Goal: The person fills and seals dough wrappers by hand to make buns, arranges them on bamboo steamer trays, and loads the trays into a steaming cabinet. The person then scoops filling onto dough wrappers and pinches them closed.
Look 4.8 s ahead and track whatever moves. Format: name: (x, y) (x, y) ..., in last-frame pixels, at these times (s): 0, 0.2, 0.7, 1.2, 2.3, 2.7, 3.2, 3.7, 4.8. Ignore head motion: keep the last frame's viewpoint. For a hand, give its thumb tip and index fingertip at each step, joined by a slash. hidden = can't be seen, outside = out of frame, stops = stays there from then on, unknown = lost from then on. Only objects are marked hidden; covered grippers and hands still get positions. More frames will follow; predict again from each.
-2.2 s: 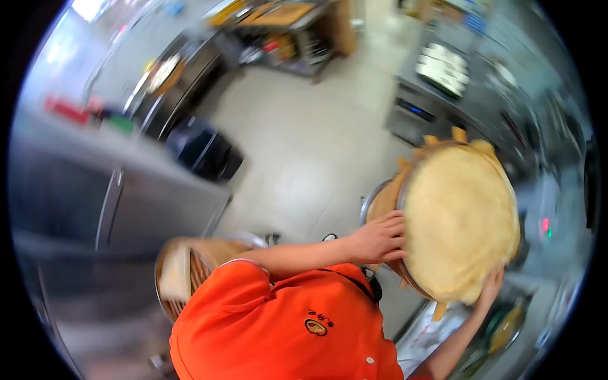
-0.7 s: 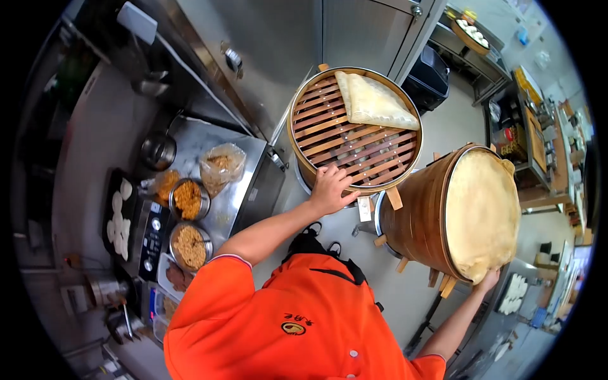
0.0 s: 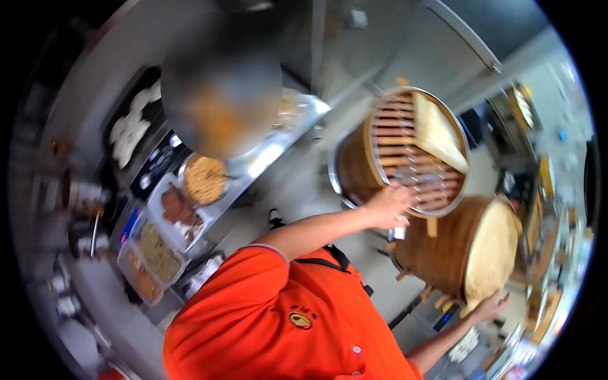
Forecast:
perforated white steamer liner: (436, 135) (436, 135) (434, 134) (458, 119) (413, 144) (423, 147) (389, 124) stops
left hand: (409, 222)/(416, 201) (363, 220)/(367, 206) (232, 214)/(233, 204) (305, 158)/(308, 151) unknown
right hand: (501, 289)/(509, 293) (445, 208)/(447, 196) (435, 153)/(450, 154) (485, 122)/(489, 126) (448, 170)/(456, 165) (403, 161)/(423, 145) (318, 130)/(313, 122) (141, 168)/(139, 153) (113, 139)/(115, 124)

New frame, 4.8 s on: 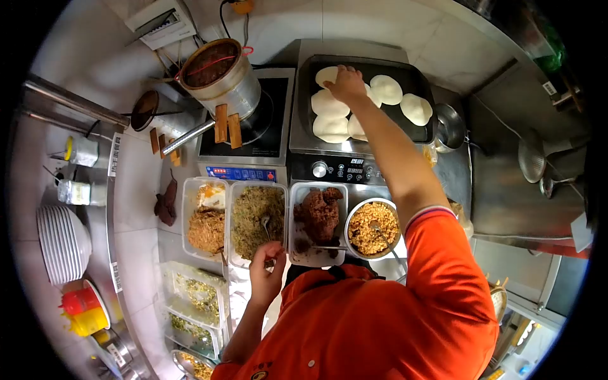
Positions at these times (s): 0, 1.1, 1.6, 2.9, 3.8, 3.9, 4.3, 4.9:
round dough wrapper: (329, 76) (310, 251) (248, 290) (222, 298) (251, 280) (250, 283) (226, 258) (227, 241)
metal spoon: (266, 226) (266, 226) (266, 226) (265, 232) (277, 228) (271, 232) (262, 234) (241, 256)
left hand: (283, 255)/(280, 248) (307, 252)/(303, 239) (230, 294)/(239, 278) (210, 290)/(215, 285) (239, 271)/(246, 269) (237, 275)/(245, 271) (231, 258)/(223, 245) (207, 236)/(213, 226)
right hand: (322, 84)/(336, 71) (317, 236)/(314, 231) (271, 295)/(267, 284) (277, 260)/(278, 253) (278, 230)/(279, 228) (274, 238)/(276, 240) (268, 243)/(265, 247) (255, 269)/(249, 269)

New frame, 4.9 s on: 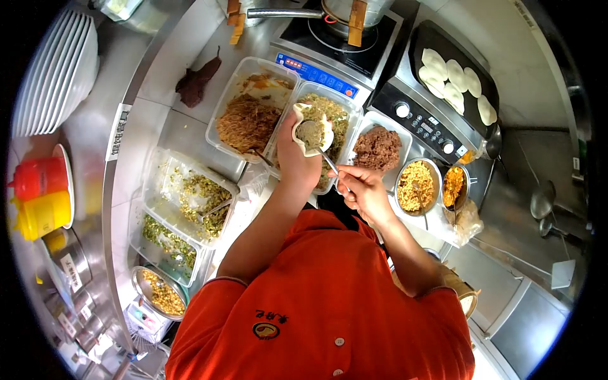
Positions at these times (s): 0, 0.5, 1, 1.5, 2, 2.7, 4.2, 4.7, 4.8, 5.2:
round dough wrapper: (313, 131) (306, 137) (304, 140) (285, 142) (268, 143) (306, 133) (297, 172) (301, 188) (300, 192) (300, 196)
metal spoon: (324, 156) (327, 156) (323, 167) (337, 132) (332, 146) (323, 160) (319, 135) stops
left hand: (287, 117)/(304, 106) (286, 118)/(307, 114) (288, 124)/(301, 118) (267, 131)/(282, 122) (255, 134)/(261, 121) (287, 117)/(308, 114) (309, 175)/(306, 154) (292, 164)/(307, 162) (293, 169)/(308, 169) (308, 194)/(312, 179)
right hand: (341, 176)/(330, 175) (350, 171)/(338, 172) (343, 176)/(331, 180) (348, 143)/(342, 143) (347, 160)/(341, 158) (339, 174)/(328, 174) (319, 171)/(319, 165) (319, 181)/(317, 173) (321, 189)/(319, 181) (322, 195)/(320, 187)

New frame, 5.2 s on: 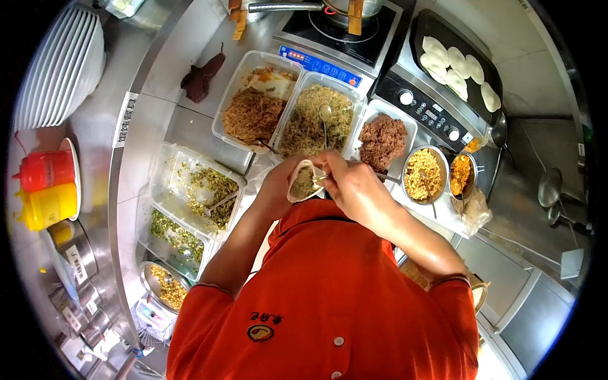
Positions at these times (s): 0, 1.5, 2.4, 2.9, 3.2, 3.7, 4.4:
round dough wrapper: (306, 180) (300, 171) (303, 176) (307, 171) (308, 174) (304, 182) (273, 175)
left hand: (314, 178)/(317, 163) (290, 142)/(310, 155) (296, 149)/(314, 164) (294, 147)/(313, 158) (293, 144)/(311, 158) (292, 155)/(309, 169) (250, 154)/(277, 157)
right hand: (328, 178)/(325, 170) (319, 170)/(313, 161) (325, 167)/(320, 164) (323, 169)/(319, 163) (323, 172)/(321, 162) (324, 175)/(320, 169) (310, 114)/(305, 108)

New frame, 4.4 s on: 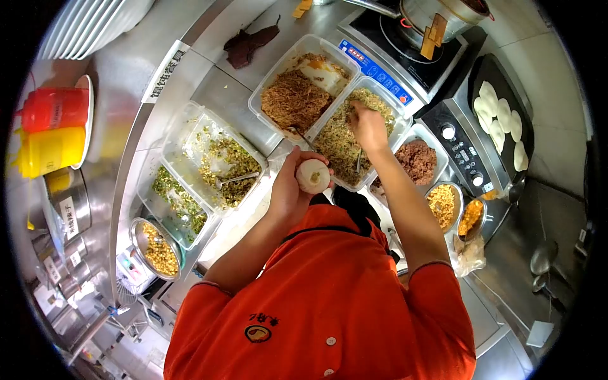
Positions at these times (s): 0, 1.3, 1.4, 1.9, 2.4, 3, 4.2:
round dough wrapper: (313, 176) (385, 163) (412, 182) (440, 346) (427, 343) hidden hidden
round dough wrapper: (483, 113) (483, 113) (483, 113) (483, 113) (483, 113) (485, 118) (414, 196)
left hand: (294, 147)/(322, 159) (355, 129)/(396, 137) (388, 138)/(422, 153) (459, 253)/(447, 265) (449, 290)/(437, 296) (488, 150)/(501, 133) (416, 188)/(421, 181)
right hand: (357, 119)/(354, 112) (408, 189)/(427, 149) (407, 204)/(424, 172) (438, 343)/(447, 346) (424, 340)/(433, 345) (449, 289)/(455, 284) (437, 241)/(444, 233)

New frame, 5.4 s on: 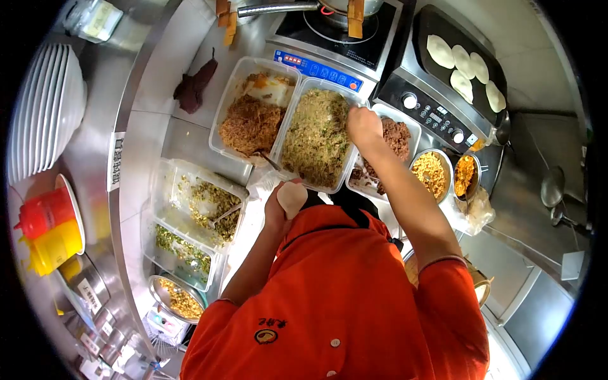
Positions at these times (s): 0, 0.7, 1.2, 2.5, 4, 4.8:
round dough wrapper: (292, 198) (294, 176) (315, 128) (287, 138) (307, 129) (314, 145)
metal spoon: (347, 116) (344, 145) (342, 134) (347, 121) (338, 142) (332, 166)
left hand: (281, 183)/(297, 179) (280, 164)/(293, 157) (299, 112)/(313, 104) (262, 129)/(278, 120) (291, 116)/(310, 107) (287, 127)/(312, 122)
right hand: (354, 120)/(357, 118) (353, 150)/(345, 152) (365, 161)/(358, 147) (359, 138)/(357, 139) (360, 172)/(355, 156) (356, 181)/(345, 185)

